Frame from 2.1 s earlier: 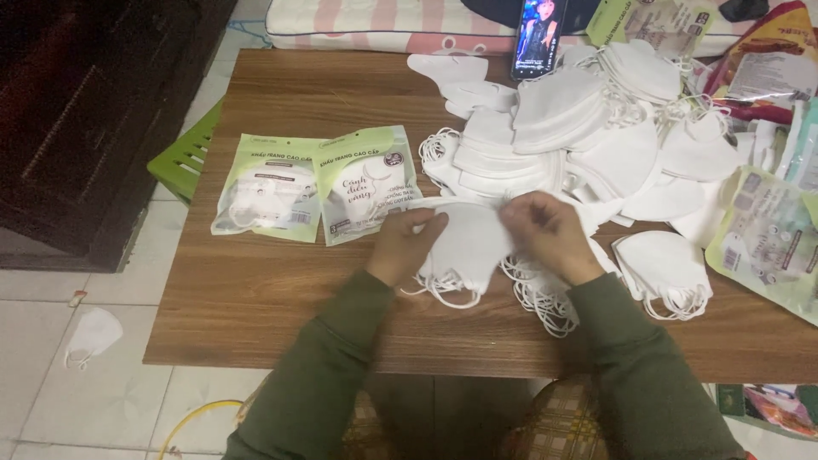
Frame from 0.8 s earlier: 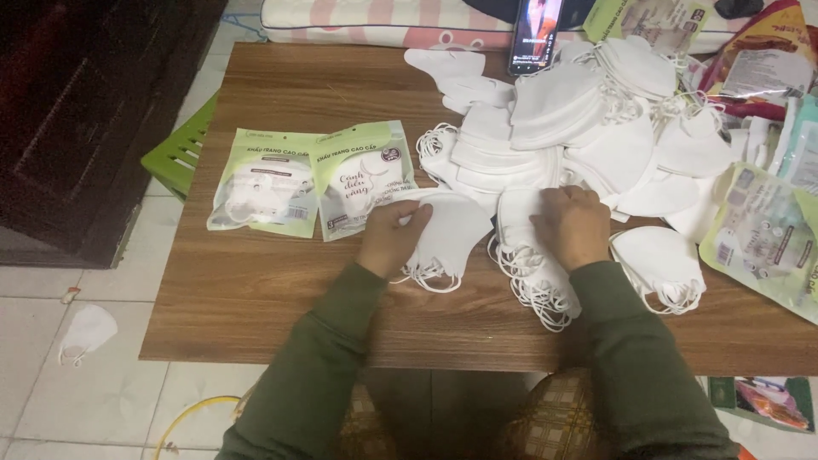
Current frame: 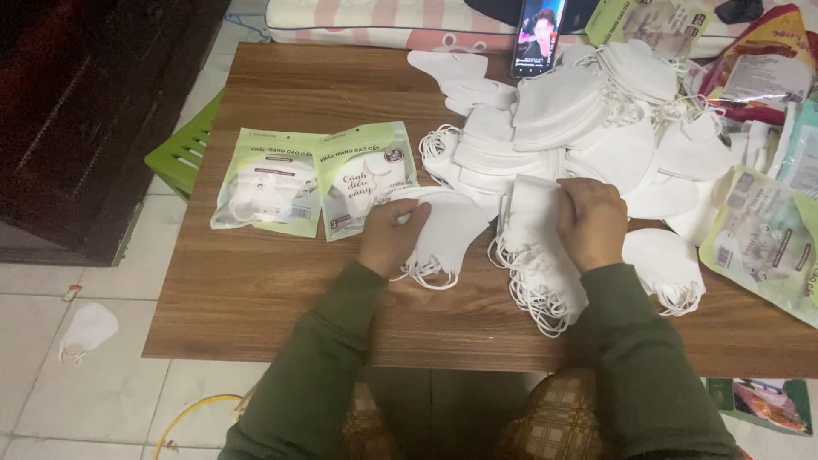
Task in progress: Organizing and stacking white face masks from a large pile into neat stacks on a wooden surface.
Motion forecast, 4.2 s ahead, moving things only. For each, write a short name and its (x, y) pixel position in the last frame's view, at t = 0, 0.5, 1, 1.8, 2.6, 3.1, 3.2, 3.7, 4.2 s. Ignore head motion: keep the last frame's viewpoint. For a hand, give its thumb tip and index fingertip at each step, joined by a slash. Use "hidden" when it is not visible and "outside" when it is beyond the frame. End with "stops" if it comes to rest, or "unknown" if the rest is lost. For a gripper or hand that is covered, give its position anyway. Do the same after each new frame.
stack of white face masks: (442, 233) (449, 240) (456, 248) (453, 240) (440, 234) (458, 247) stops
white face mask: (534, 217) (482, 241) (469, 253) hidden hidden hidden hidden hidden hidden
white face mask: hidden hidden hidden (525, 219) (506, 230) (473, 253) (473, 253) hidden hidden
left hand: (426, 206)/(422, 206) (438, 207)/(435, 211) (451, 215)/(450, 221) (439, 207)/(437, 209) (431, 205)/(427, 207) (449, 214)/(447, 219) (447, 214)/(446, 218) (445, 214)/(441, 215) (439, 213)/(437, 213)
right hand: (567, 193)/(560, 184) (504, 220)/(497, 214) (487, 231)/(478, 228) (540, 225)/(552, 195) (531, 203)/(532, 194) (490, 227)/(487, 222) (486, 229)/(484, 224) (529, 216)/(530, 200) (551, 227)/(556, 198)

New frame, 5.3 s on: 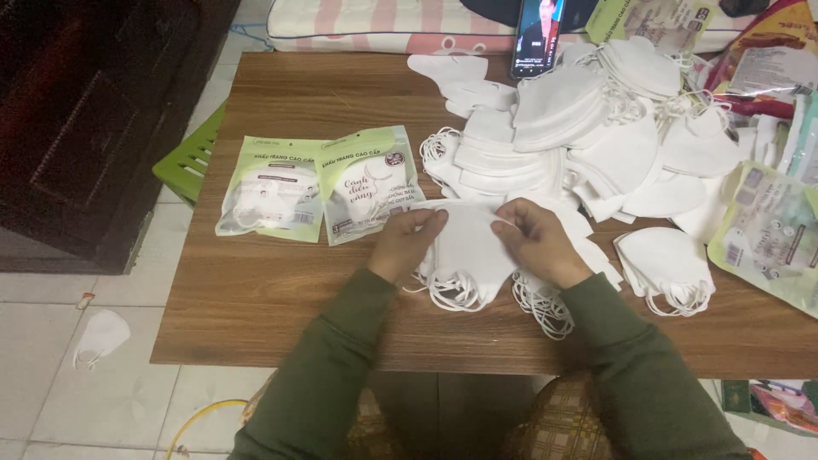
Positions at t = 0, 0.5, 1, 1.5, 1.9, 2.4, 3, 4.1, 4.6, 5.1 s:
white face mask: hidden hidden (533, 224) (533, 226) (529, 230) (548, 188) (484, 254) hidden hidden hidden
white face mask: hidden hidden hidden hidden hidden hidden hidden (532, 228) (543, 191) (479, 238)
left hand: (441, 208)/(442, 213) (442, 213)/(440, 216) (444, 215)/(441, 217) (441, 218)/(444, 220) (448, 219)/(444, 222) (452, 223)/(439, 222) (454, 213)/(448, 219) (453, 225)/(451, 226) (461, 227)/(453, 223) (437, 207)/(441, 206)
right hand: (496, 229)/(494, 223) (537, 217)/(539, 208) (566, 218)/(570, 200) (566, 218)/(561, 209) (547, 224)/(548, 207) (585, 183)/(585, 176) (497, 234)/(494, 232) (555, 218)/(560, 200) (580, 178)/(585, 176) (500, 220)/(501, 216)

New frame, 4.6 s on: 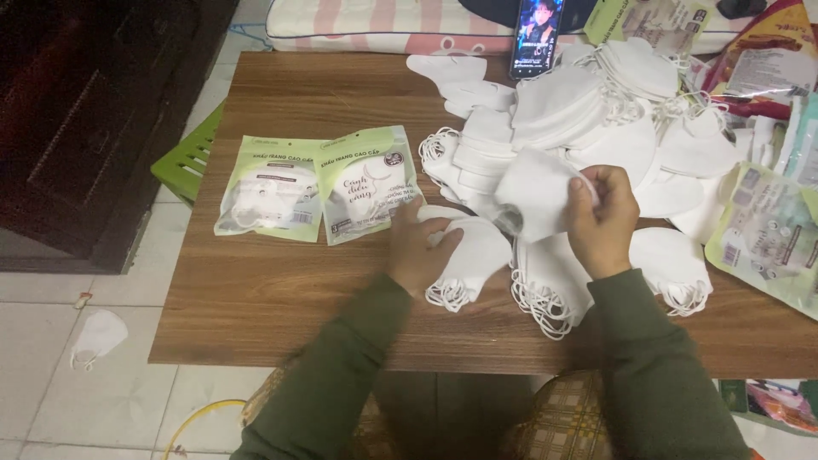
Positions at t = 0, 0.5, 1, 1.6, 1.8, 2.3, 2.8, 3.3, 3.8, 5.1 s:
stack of white face masks: (468, 254) (456, 248) (460, 249) (459, 238) (397, 184) (392, 183) (423, 213) (424, 227) (454, 243) (441, 241)
white face mask: (542, 192) (478, 239) (470, 247) hidden hidden hidden hidden hidden hidden hidden
bundle of white face masks: hidden hidden hidden hidden (441, 250) (436, 247) (529, 230) hidden hidden hidden
white face mask: hidden hidden hidden hidden hidden hidden hidden (517, 219) (467, 250) hidden
left hand: (461, 228)/(452, 224) (436, 208)/(440, 206) (447, 212)/(452, 212) (444, 229)/(460, 213) (377, 181)/(378, 163) (375, 174)/(374, 166) (415, 198)/(417, 188) (432, 217)/(433, 209) (449, 218)/(441, 218) (436, 214)/(433, 217)
right hand: (579, 179)/(584, 177) (499, 221)/(500, 217) (482, 227)/(493, 209) (515, 195)/(493, 204) (472, 224)/(480, 212) (440, 255)/(457, 214) (553, 231)/(568, 203) (551, 201)/(553, 193) (498, 233)/(495, 226) (532, 212)/(535, 201)

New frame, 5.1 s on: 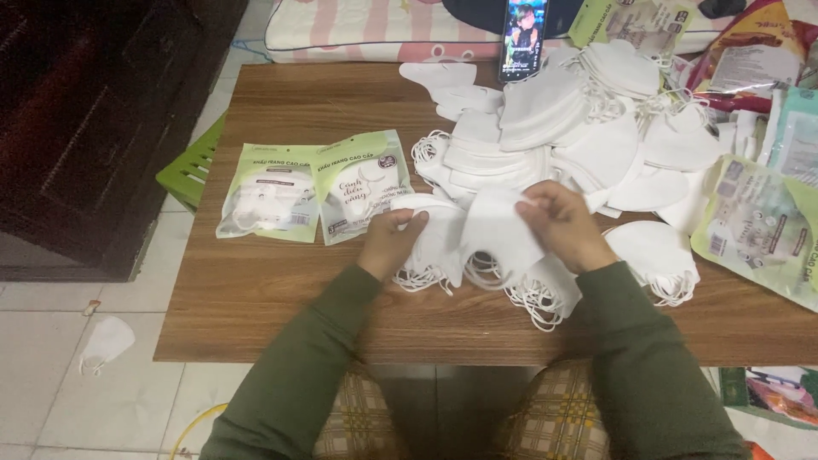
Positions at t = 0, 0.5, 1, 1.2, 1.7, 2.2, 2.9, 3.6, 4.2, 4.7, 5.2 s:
stack of white face masks: (432, 238) (449, 250) (446, 248) (446, 247) (443, 246) (444, 245) (442, 245) (427, 242) (449, 254) stops
white face mask: (501, 234) (463, 254) hidden hidden hidden hidden hidden hidden hidden hidden hidden
white face mask: hidden hidden (507, 228) (507, 228) (511, 227) (509, 226) (505, 225) (479, 241) (461, 257) hidden hidden
left hand: (426, 212)/(425, 215) (447, 223)/(441, 229) (434, 222)/(432, 225) (433, 219)/(433, 224) (435, 222)/(426, 224) (428, 221)/(428, 224) (432, 222)/(430, 226) (427, 218)/(419, 220) (442, 224)/(441, 230) (441, 229)/(438, 230) (435, 229)/(433, 229)
right hand: (517, 206)/(520, 196) (473, 231)/(471, 227) (526, 233)/(538, 208) (534, 230)/(537, 203) (537, 209)/(536, 201) (521, 233)/(535, 209) (516, 234)/(535, 214) (493, 230)/(492, 224) (469, 248)/(469, 247) (475, 235)/(474, 230) (528, 231)/(537, 203)

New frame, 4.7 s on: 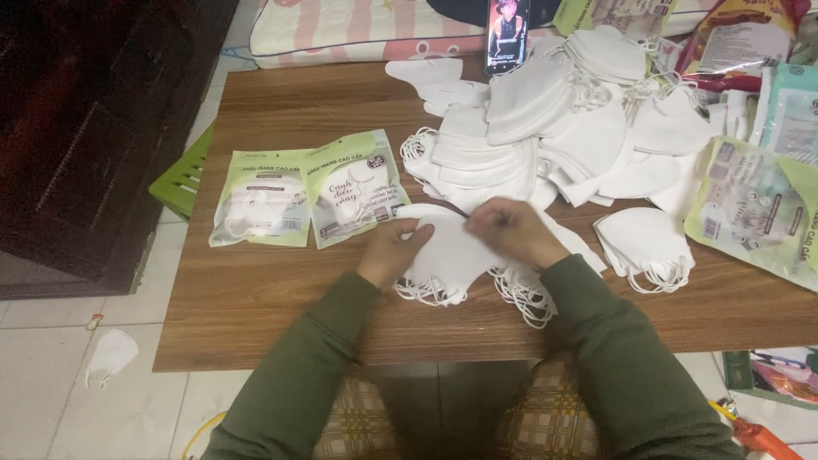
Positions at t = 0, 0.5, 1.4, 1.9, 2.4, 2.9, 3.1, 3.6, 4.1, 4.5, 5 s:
stack of white face masks: (447, 250) (444, 248) (425, 242) (443, 249) (432, 235) (433, 237) (433, 238) (444, 251) (448, 249) (449, 250) (455, 256)
white face mask: hidden (502, 225) (487, 216) (457, 252) hidden hidden hidden hidden hidden hidden hidden
white face mask: hidden hidden hidden hidden (503, 230) (507, 217) (517, 185) (461, 253) hidden hidden hidden
left hand: (434, 226)/(432, 227) (429, 226)/(427, 227) (418, 220)/(413, 220) (429, 216)/(428, 220) (415, 216)/(414, 214) (416, 217)/(415, 214) (417, 217)/(416, 216) (431, 220)/(425, 223) (433, 231)/(428, 227) (432, 231)/(427, 225) (441, 236)/(434, 232)
right hand: (468, 231)/(468, 225) (524, 224)/(532, 196) (514, 182)/(517, 175) (465, 231)/(463, 226) (502, 223)/(516, 203) (522, 197)/(527, 193) (545, 171)/(553, 165) (465, 228)/(468, 226) (502, 232)/(506, 220) (537, 246)/(546, 222) (540, 235)/(542, 227)

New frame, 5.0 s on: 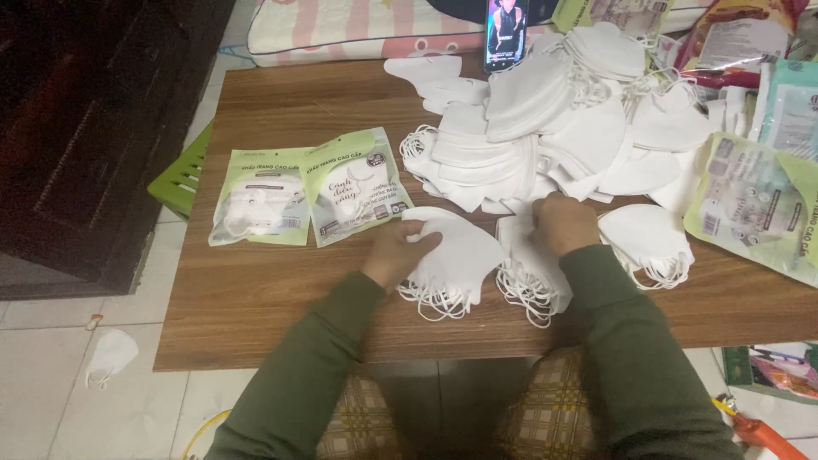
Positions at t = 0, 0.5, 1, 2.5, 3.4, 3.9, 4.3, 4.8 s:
stack of white face masks: (454, 254) (453, 253) (453, 258) (409, 200) (412, 201) (433, 223) (437, 234) (443, 234)
white face mask: (524, 243) (520, 203) (470, 261) hidden hidden hidden hidden hidden
bundle of white face masks: hidden hidden hidden (445, 251) (516, 217) hidden hidden hidden
white face mask: hidden hidden hidden hidden hidden (513, 202) (467, 229) hidden
left hand: (439, 235)/(432, 230) (438, 225)/(432, 219) (433, 223)/(442, 221) (391, 193)/(393, 182) (393, 195)/(397, 184) (421, 210)/(422, 205) (428, 200)/(422, 203) (422, 213)/(424, 214)
right hand: (538, 233)/(540, 225) (544, 171)/(545, 167) (467, 231)/(467, 221) (496, 234)/(504, 222) (541, 225)/(556, 193) (548, 186)/(550, 178) (490, 205)/(486, 202) (524, 223)/(536, 195)

